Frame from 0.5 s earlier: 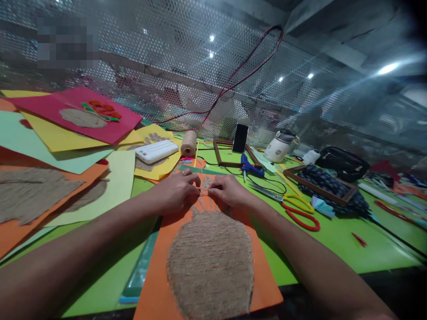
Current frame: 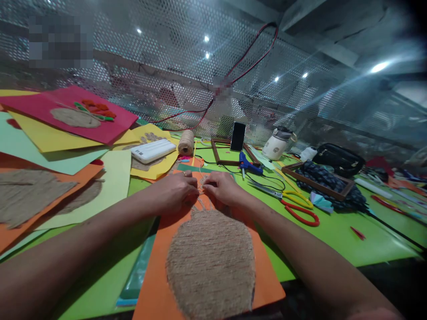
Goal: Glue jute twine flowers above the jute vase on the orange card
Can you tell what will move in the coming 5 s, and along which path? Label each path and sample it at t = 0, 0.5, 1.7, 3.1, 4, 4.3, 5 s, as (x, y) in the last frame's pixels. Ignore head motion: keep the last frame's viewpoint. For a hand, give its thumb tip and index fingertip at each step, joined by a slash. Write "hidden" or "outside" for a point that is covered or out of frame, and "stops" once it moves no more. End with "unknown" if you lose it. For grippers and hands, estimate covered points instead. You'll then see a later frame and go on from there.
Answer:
strand of jute twine: (201, 188) (198, 184) (215, 173) (191, 180) (192, 185) (192, 184) (198, 190)
right hand: (205, 187)/(202, 192) (198, 186)/(192, 185) (233, 164)/(229, 165) (189, 176)/(191, 179) (204, 187)/(201, 190) (201, 191)/(199, 194) (201, 192)/(200, 195)

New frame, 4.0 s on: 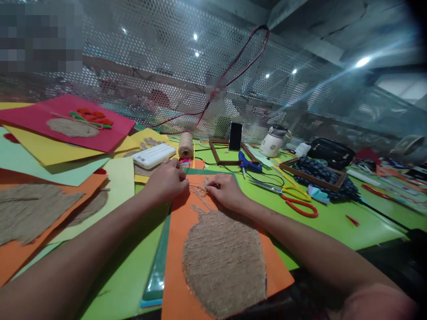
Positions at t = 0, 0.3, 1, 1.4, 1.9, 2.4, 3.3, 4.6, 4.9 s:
left hand: (185, 179)/(181, 186) (185, 179)/(182, 186) (200, 187)/(198, 191) (199, 186)/(196, 190) (198, 187)/(196, 191) (198, 187)/(195, 191) (195, 189)/(191, 197) (196, 192)/(195, 198) (196, 191)/(195, 197)
right hand: (208, 188)/(205, 191) (206, 192)/(204, 195) (205, 193)/(205, 196) (205, 193)/(206, 196) (211, 198)/(210, 205) (210, 199)/(206, 203) (208, 198)/(209, 204) stops

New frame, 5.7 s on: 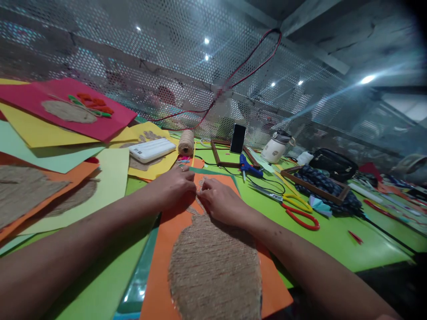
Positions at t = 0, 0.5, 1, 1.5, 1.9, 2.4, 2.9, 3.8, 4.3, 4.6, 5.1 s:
blue hot glue gun: (248, 168) (248, 168) (248, 168) (248, 168) (248, 168) (248, 168) (248, 168) (248, 168) (246, 166) (253, 154) (226, 187)
strand of jute twine: (197, 193) (192, 189) (187, 185) (199, 187) (200, 189) (197, 190) (197, 191) (202, 182) (197, 186) (197, 189) (195, 191)
left hand: (194, 189)/(191, 194) (185, 176)/(169, 187) (171, 179)/(171, 180) (201, 172)/(199, 173) (204, 183)/(199, 181) (193, 187)/(194, 189) (194, 187)/(195, 191) (197, 184)/(192, 190) (195, 184)/(193, 190) (194, 186)/(194, 190) (193, 188)/(193, 191)

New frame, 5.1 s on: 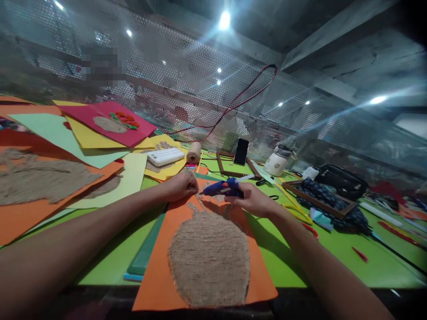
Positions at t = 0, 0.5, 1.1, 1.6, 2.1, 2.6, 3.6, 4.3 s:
blue hot glue gun: (224, 188) (220, 190) (221, 193) (222, 194) (222, 193) (232, 184) (246, 173) (244, 179)
strand of jute twine: (198, 193) (198, 193) (198, 193) (199, 193) (198, 193) (199, 193) (199, 188) (200, 184)
right hand: (224, 199)/(219, 192) (221, 199)/(217, 195) (224, 202)/(225, 205) (225, 202)/(222, 203) (224, 202)/(220, 203) unknown

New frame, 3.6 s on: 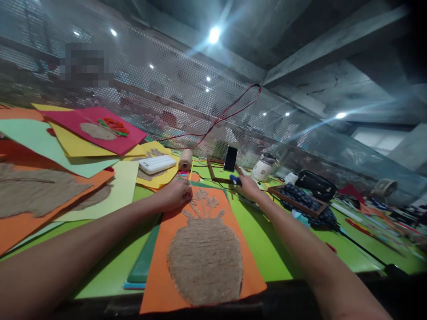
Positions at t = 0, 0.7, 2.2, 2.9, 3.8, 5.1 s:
left hand: (190, 195)/(189, 200) (189, 196)/(189, 202) (189, 198)/(190, 202) (189, 200)/(191, 205) (191, 200)/(191, 206) (192, 203)/(193, 208)
right hand: (239, 185)/(238, 180) (191, 187)/(194, 192) (199, 204)/(200, 208) (198, 205)/(202, 208) (199, 203)/(203, 205) (200, 205)/(205, 210)

